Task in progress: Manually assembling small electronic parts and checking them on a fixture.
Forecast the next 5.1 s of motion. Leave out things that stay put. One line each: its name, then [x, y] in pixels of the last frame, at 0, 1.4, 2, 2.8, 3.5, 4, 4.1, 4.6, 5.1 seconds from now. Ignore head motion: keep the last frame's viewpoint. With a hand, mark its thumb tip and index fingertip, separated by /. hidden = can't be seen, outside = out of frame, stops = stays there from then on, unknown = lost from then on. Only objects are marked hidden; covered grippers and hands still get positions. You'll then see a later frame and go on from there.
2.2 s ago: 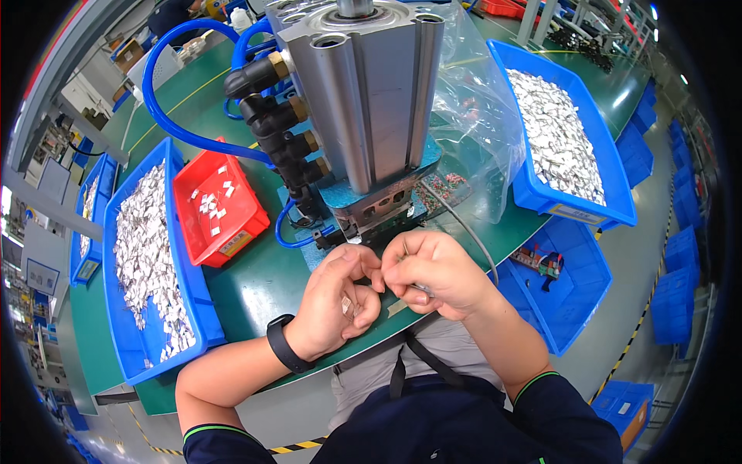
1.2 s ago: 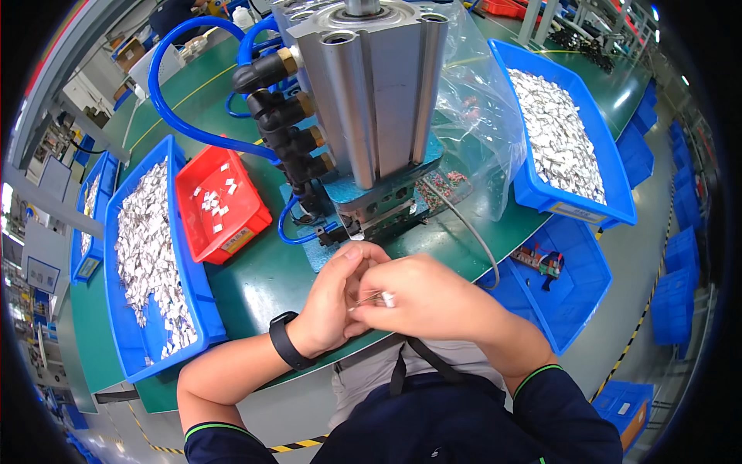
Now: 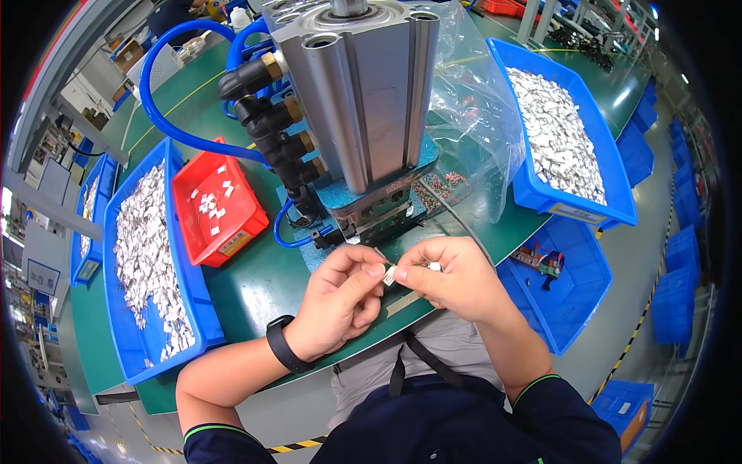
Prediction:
small white component with wire leads: [390, 275] [384, 282] [385, 277] [386, 239] [386, 239] [387, 241] [387, 241] [385, 261] [388, 287]
bunch of white wired components: [434, 267] [427, 278] [430, 273] [431, 237] [430, 237] [431, 239] [431, 239] [425, 259] [422, 271]
right hand: [399, 272]/[399, 276] [391, 282]/[396, 282] [395, 278]/[398, 277] [395, 234]/[399, 238] [393, 232]/[398, 239] unknown

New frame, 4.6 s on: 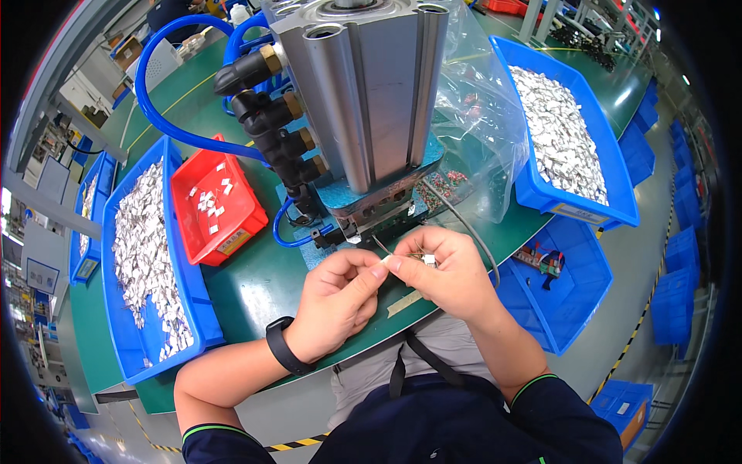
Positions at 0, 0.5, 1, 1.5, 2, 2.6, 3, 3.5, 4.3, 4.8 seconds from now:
small white component with wire leads: [386, 261] [389, 287] [388, 296] hidden hidden hidden hidden hidden hidden hidden
small white component with wire leads: hidden hidden hidden [365, 326] [375, 315] hidden hidden hidden [405, 286] [408, 271]
bunch of white wired components: [427, 259] [423, 271] [424, 291] [425, 310] [431, 297] [435, 297] [424, 286] [427, 286] [448, 278] [449, 264]
left hand: [378, 269]/[382, 268] [374, 272]/[385, 262] [372, 272]/[378, 267] [353, 260]/[361, 263] [348, 269]/[353, 262] [377, 317]/[374, 296] [390, 308]/[381, 277] [398, 307]/[389, 272] [396, 284]/[383, 263] [383, 271]/[384, 264]
right hand: [395, 263]/[396, 262] [393, 272]/[391, 280] [391, 278]/[391, 287] [388, 325]/[397, 319] [395, 308]/[408, 306] [401, 306]/[406, 303] [391, 297]/[393, 294] [399, 302]/[401, 299] [415, 285]/[412, 278] [414, 271]/[419, 274]

